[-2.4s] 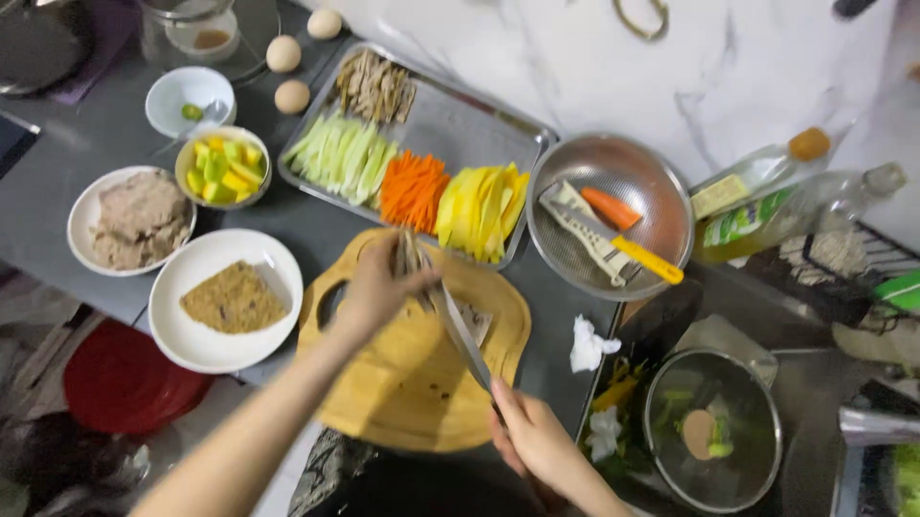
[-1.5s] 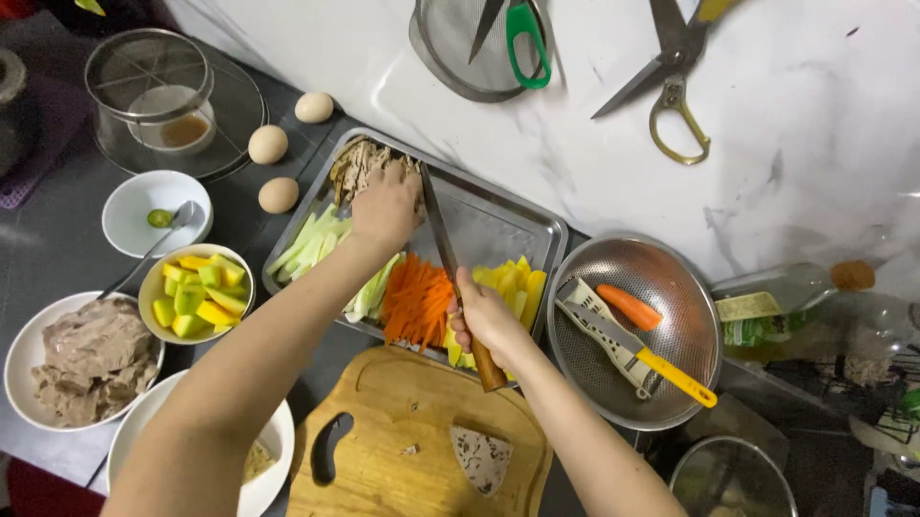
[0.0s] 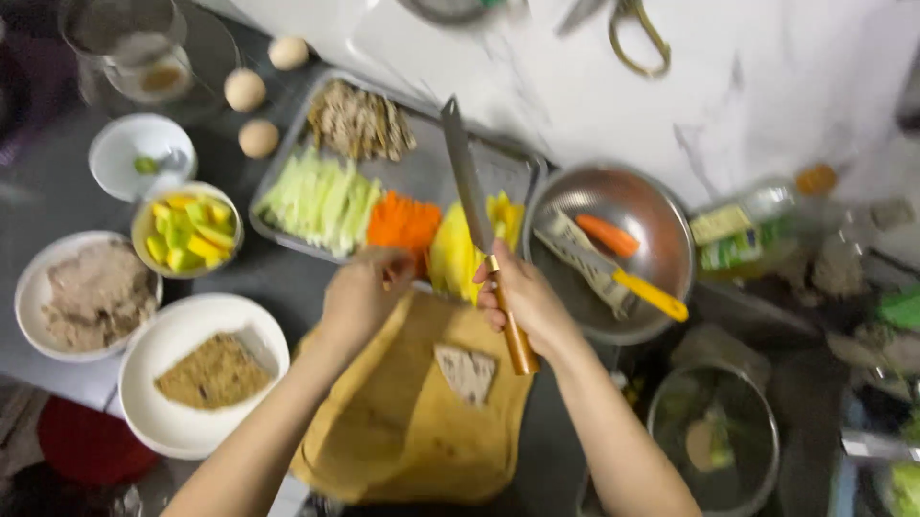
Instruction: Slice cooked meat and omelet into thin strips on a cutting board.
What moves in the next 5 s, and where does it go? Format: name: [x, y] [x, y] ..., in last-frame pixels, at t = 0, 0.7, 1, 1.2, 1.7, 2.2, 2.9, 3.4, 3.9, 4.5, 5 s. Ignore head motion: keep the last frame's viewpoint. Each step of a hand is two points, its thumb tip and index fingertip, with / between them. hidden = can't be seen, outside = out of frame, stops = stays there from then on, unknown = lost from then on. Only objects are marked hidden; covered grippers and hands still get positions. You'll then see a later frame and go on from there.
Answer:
kitchen knife with wooden handle: [484, 237] [528, 392] [521, 391] [497, 396] [487, 406] [490, 408] [455, 459] [450, 462] [451, 463] [414, 426] [424, 421]
speckled piece of cooked meat: [466, 373] [468, 369] [416, 382] [391, 387] [378, 403] [413, 445] [404, 449] [390, 449] [389, 440] [389, 441] [389, 451]
left hand: [405, 272]/[404, 257] [452, 366]/[440, 322] [398, 374]/[399, 347] [380, 375]/[373, 354] [379, 388]/[368, 363] [382, 434]/[407, 381] [401, 454]/[391, 413] [404, 449]/[395, 420] stops
right hand: [502, 242]/[484, 281] [549, 414]/[533, 445] [541, 418]/[527, 446] [521, 423]/[509, 450] [510, 432]/[501, 460] [516, 438]/[508, 464] [493, 495]/[500, 497] [486, 503]/[500, 511] [484, 509]/[498, 508] [445, 469]/[463, 481] [462, 447]/[470, 466]

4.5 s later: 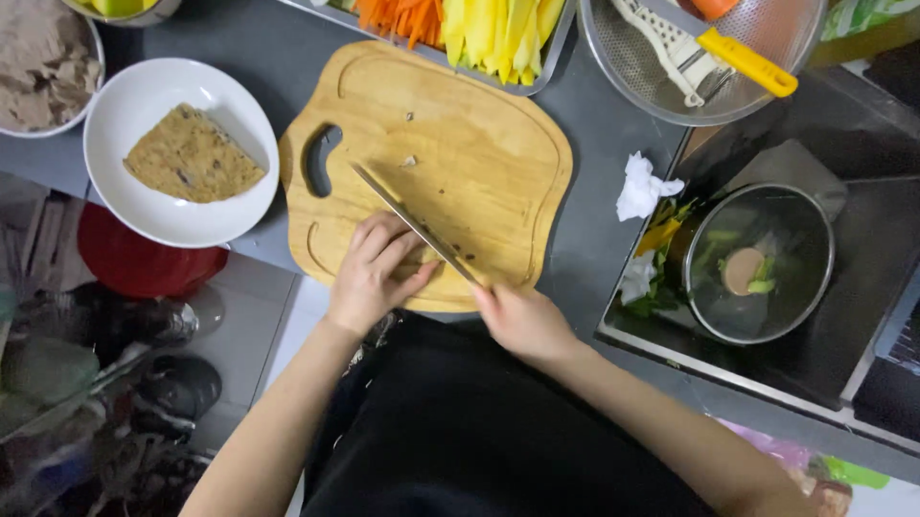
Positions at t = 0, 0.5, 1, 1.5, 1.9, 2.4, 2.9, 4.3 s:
kitchen knife with wooden handle: [443, 251] [454, 247] [472, 288] [472, 295] [461, 253] [475, 291] [440, 266] [467, 287]
right hand: [475, 292]/[492, 306] [493, 274]/[499, 293] [507, 327]/[522, 335] [502, 330]/[514, 322] [493, 276]/[499, 316] [514, 326]/[529, 337] [475, 301]/[496, 308] [502, 326]/[513, 324]

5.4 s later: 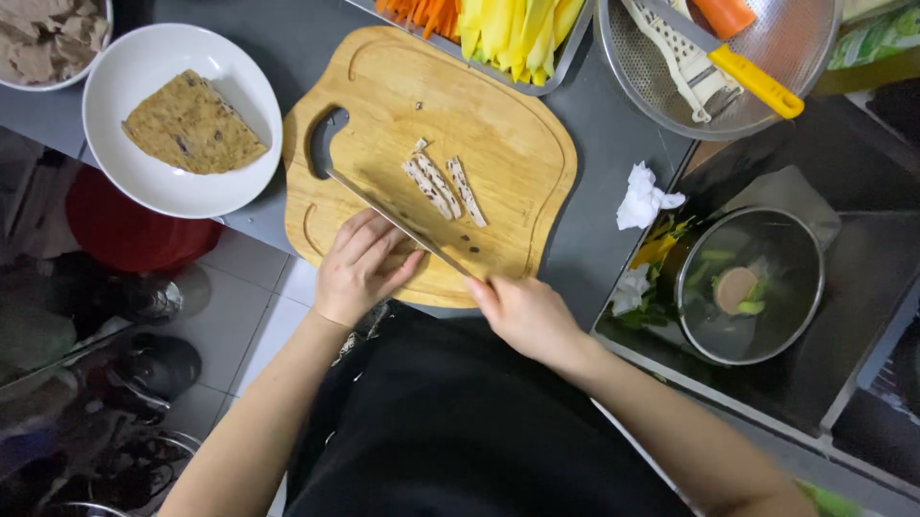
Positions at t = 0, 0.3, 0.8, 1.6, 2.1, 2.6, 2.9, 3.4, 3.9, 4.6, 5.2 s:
kitchen knife with wooden handle: [438, 253] [475, 284] [474, 248] [480, 289] [477, 242] [452, 262] [474, 280] [477, 243] [466, 270] [460, 264] [477, 253]
right hand: [471, 285]/[493, 298] [508, 322]/[532, 321] [506, 276]/[522, 302] [514, 328]/[531, 326] [510, 272]/[522, 305] [485, 296]/[507, 304] [506, 317]/[517, 305] [508, 270]/[520, 293] [496, 307]/[519, 311] [493, 299]/[517, 309] [505, 280]/[522, 308]

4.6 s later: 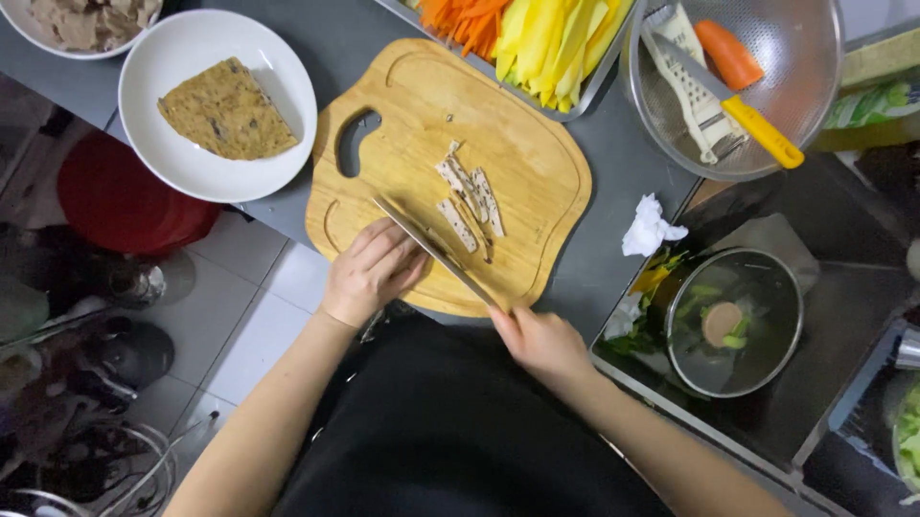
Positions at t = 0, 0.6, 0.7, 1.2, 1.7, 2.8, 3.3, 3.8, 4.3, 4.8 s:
kitchen knife with wooden handle: [466, 280] [487, 270] [474, 288] [453, 275] [485, 257] [443, 259] [479, 295] [473, 292] [487, 274] [434, 253]
left hand: [419, 253]/[420, 235] [424, 256]/[417, 241] [421, 255]/[416, 240] [419, 257]/[418, 241] [420, 257]/[416, 246] [415, 255]/[413, 240] [414, 253]/[409, 237] [414, 251]/[407, 238] [402, 256]/[406, 238] [397, 260]/[411, 239]
right hand: [496, 317]/[517, 330] [512, 300]/[524, 329] [507, 320]/[517, 329] [485, 312]/[505, 331] [516, 283]/[516, 325] [471, 288]/[488, 308] [514, 330]/[527, 337] [503, 327]/[516, 321] [510, 306]/[516, 312] [462, 285]/[486, 298]

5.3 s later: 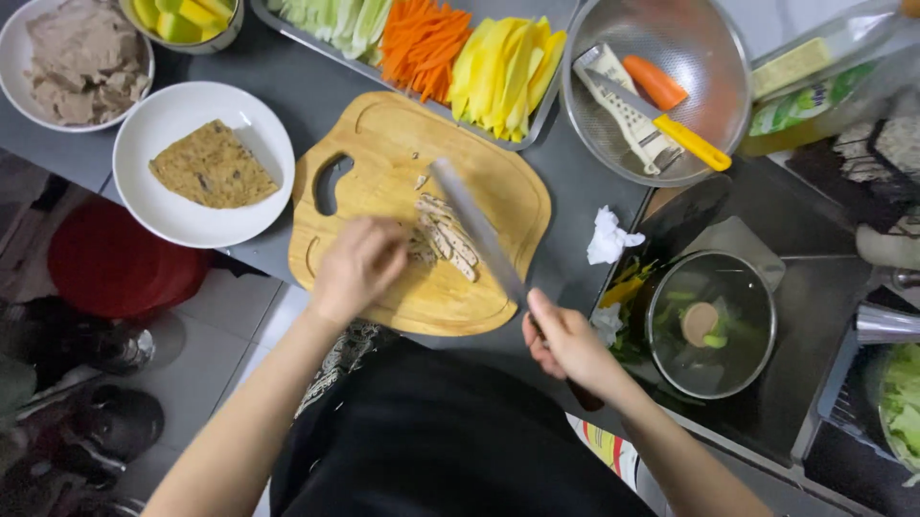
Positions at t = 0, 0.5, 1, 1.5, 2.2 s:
kitchen knife with wooden handle: [506, 273] [534, 286] [534, 286] [538, 281] [510, 297]
left hand: [403, 249]/[404, 233] [410, 241]/[409, 226] [480, 280]/[450, 192] [440, 263]/[386, 245] [461, 228]/[431, 196]
right hand: [539, 295]/[534, 341] [561, 306]/[564, 349] [562, 304]/[564, 350] [571, 294]/[574, 348] [541, 326]/[534, 374]

